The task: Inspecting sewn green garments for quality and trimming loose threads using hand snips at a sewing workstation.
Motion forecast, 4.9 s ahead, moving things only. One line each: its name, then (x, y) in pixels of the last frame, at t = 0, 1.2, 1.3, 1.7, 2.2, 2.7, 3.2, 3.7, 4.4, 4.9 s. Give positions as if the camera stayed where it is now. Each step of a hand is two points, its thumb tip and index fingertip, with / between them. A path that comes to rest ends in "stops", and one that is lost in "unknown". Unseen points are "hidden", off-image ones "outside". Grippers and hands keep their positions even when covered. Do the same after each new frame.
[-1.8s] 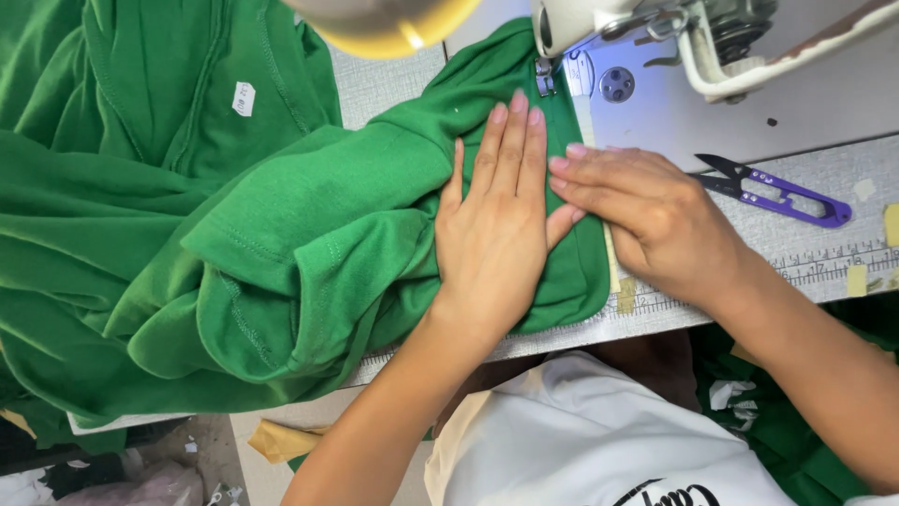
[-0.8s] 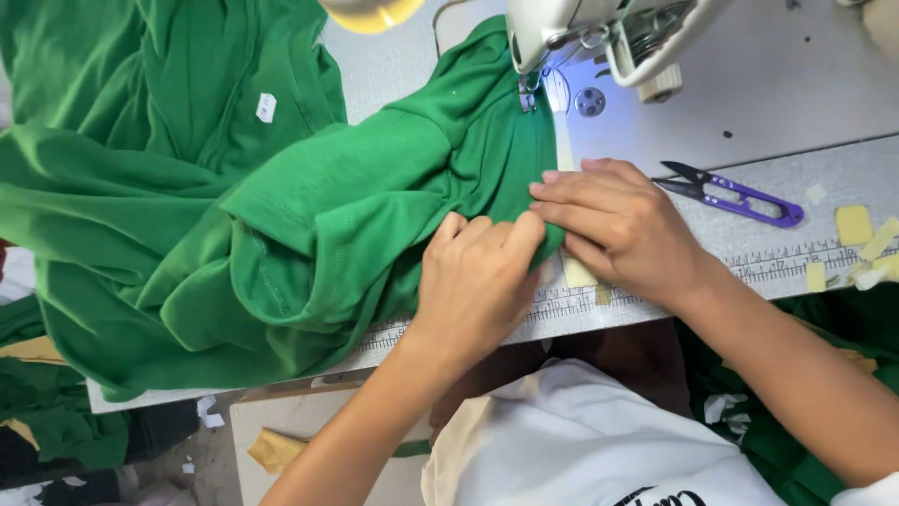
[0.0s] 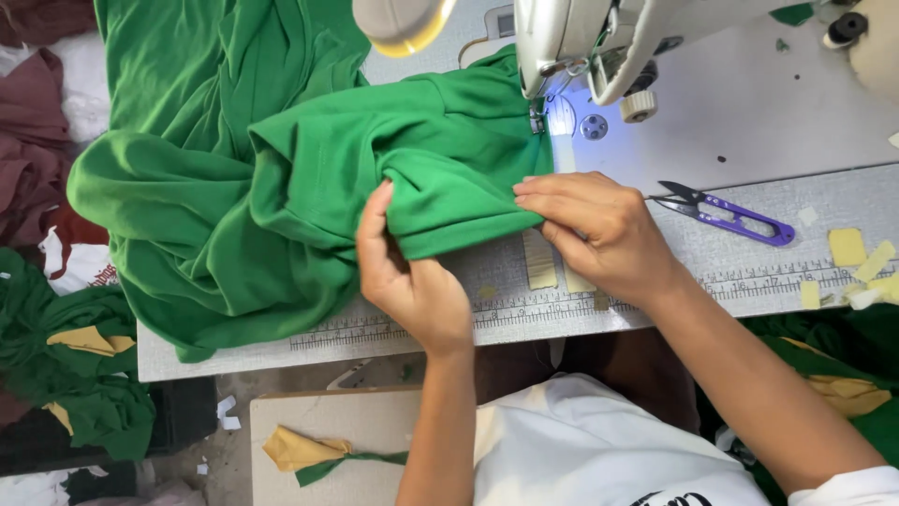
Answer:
green T-shirt: (316, 197) (340, 245) (345, 243) (346, 248) (336, 245) (333, 246) (343, 240) (344, 233) (334, 221) (336, 227)
left hand: (404, 219)/(393, 200) (565, 238)/(562, 180) (574, 240)/(566, 176) (577, 253)/(556, 177) (579, 258)/(540, 168) (579, 258)/(529, 170) (581, 237)/(532, 147) (586, 246)/(550, 238) (573, 222)/(554, 159) (565, 242)/(532, 149)
right hand: (537, 214)/(516, 207) (563, 322)/(551, 304) (575, 320)/(564, 304) (575, 325)/(564, 308) (585, 233)/(549, 225) (584, 234)/(550, 227) (578, 213)/(548, 208) (575, 167)/(539, 161) (568, 290)/(559, 281) (595, 219)/(554, 217)

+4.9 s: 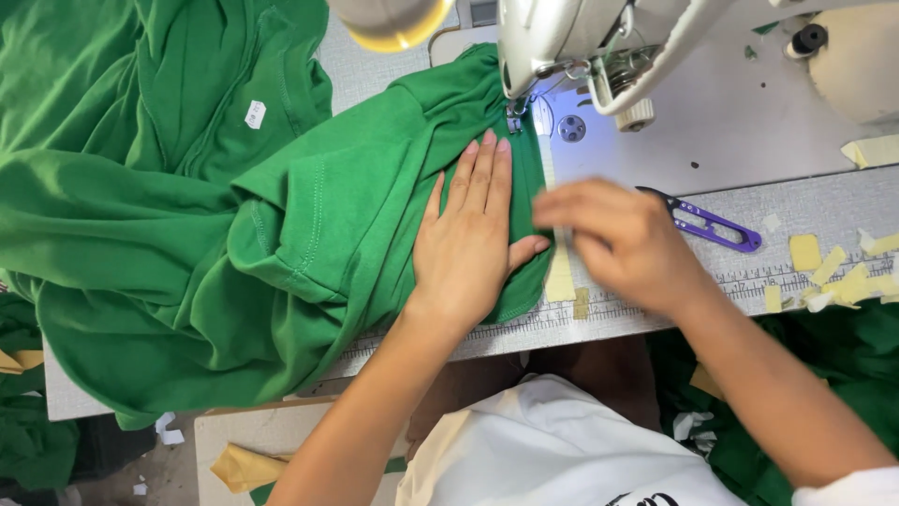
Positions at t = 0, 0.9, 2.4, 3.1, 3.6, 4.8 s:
left hand: (536, 244)/(503, 147) (549, 247)/(501, 155) (537, 211)/(527, 154) (537, 232)/(501, 146) (539, 249)/(510, 157) (507, 238)/(507, 247)
right hand: (570, 223)/(529, 222) (548, 235)/(522, 232) (537, 270)/(533, 263) (546, 176)/(513, 172) (550, 233)/(531, 236) (536, 166)/(508, 154)

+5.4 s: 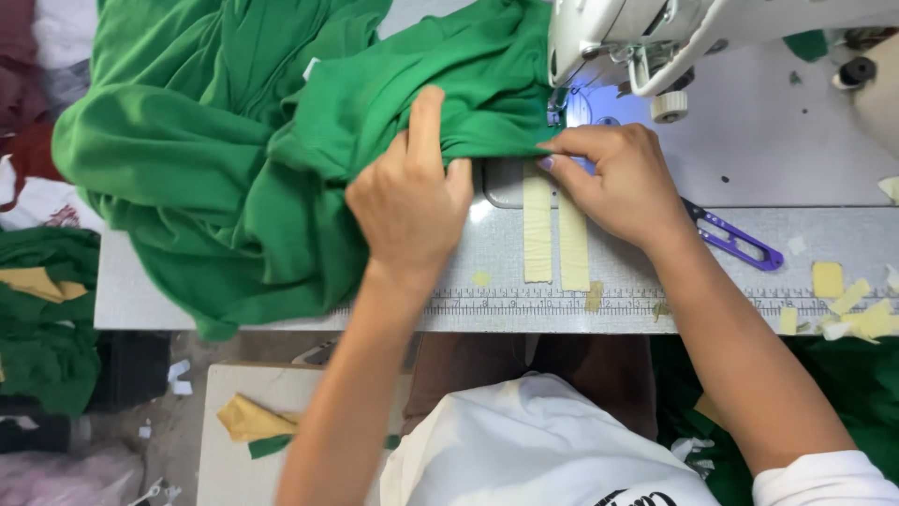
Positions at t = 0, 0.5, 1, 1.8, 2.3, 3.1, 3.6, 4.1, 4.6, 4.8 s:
green T-shirt: (309, 162) (330, 159) (341, 191) (337, 194) (333, 186) (363, 181) (345, 187) (336, 188) (334, 197) (331, 194)
left hand: (446, 154)/(432, 93) (491, 244)/(472, 240) (586, 215)/(574, 205) (542, 317)/(550, 306) (559, 217)/(572, 159) (529, 156)/(548, 133) (562, 225)/(570, 158) (574, 237)/(571, 159) (576, 253)/(556, 141) (577, 253)/(547, 139)
right hand: (555, 157)/(541, 160) (565, 171)/(549, 170) (579, 275)/(573, 279) (566, 276)/(566, 281) (569, 291)/(548, 275) (547, 206)/(518, 209) (570, 277)/(557, 271) (574, 282)/(564, 285) (619, 240)/(568, 227) (586, 193)/(547, 182)

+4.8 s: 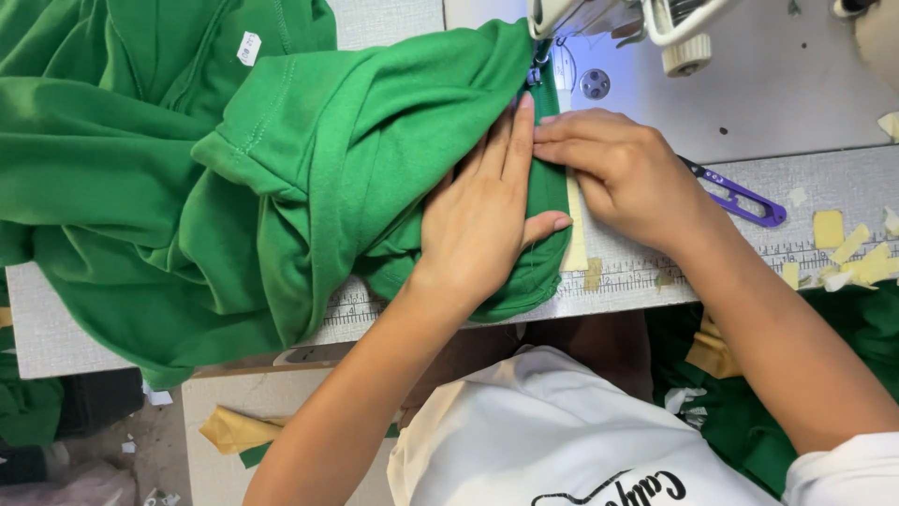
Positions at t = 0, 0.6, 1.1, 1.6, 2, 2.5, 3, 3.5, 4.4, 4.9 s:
green T-shirt: (281, 190) (291, 186) (286, 185) (284, 187) (287, 184) (290, 169) (296, 168) (283, 174) (284, 193) (291, 186)
left hand: (567, 226)/(527, 100) (552, 197)/(550, 132) (551, 214)/(528, 113) (550, 240)/(526, 124) (554, 245)/(523, 122) (553, 186)/(521, 92) (574, 227)/(535, 210) (570, 210)/(533, 211) (581, 375)/(524, 344) (550, 183)/(547, 132)
right hand: (575, 161)/(531, 151) (570, 268)/(555, 257) (605, 228)/(555, 220) (574, 221)/(541, 213) (576, 218)/(543, 215) (568, 165)/(536, 159) (574, 132)/(529, 119) (564, 217)/(560, 221) (554, 225)/(535, 218) (583, 255)/(570, 240)

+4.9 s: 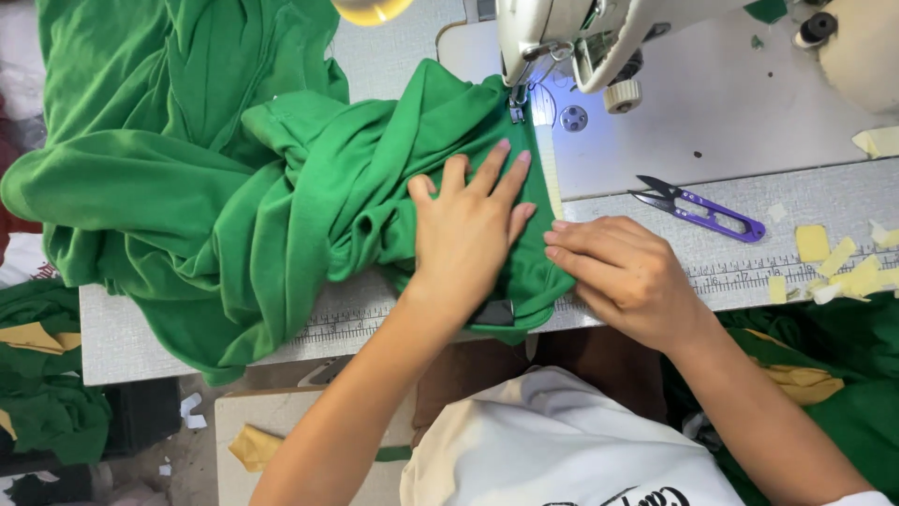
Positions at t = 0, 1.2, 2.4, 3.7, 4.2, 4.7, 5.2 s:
green T-shirt: (302, 218) (311, 220) (304, 200) stops
left hand: (531, 207)/(526, 162) (541, 221)/(504, 146) (538, 186)/(522, 147) (549, 198)/(524, 141) (545, 208)/(517, 137) (545, 200)/(510, 141) (538, 181)/(510, 120)
right hand: (558, 269)/(546, 256) (548, 208)/(522, 207) (542, 169)/(516, 156) (546, 252)/(537, 244) (554, 181)/(519, 182) (541, 186)/(520, 183) (555, 168)/(514, 156)

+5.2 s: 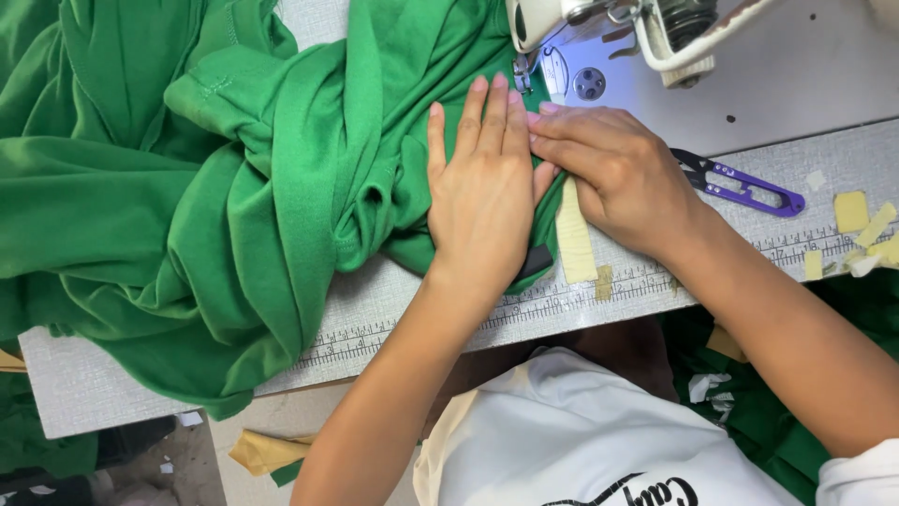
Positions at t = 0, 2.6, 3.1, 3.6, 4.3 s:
green T-shirt: (281, 204) (269, 190) (265, 235) (256, 258) (248, 259)
purple thread snips: (739, 184) (739, 184) (713, 185) (655, 187) (530, 216)
left hand: (550, 164)/(516, 94) (556, 119)/(505, 53) (537, 207)/(494, 175) (519, 257)/(485, 220) (513, 264)/(484, 237)

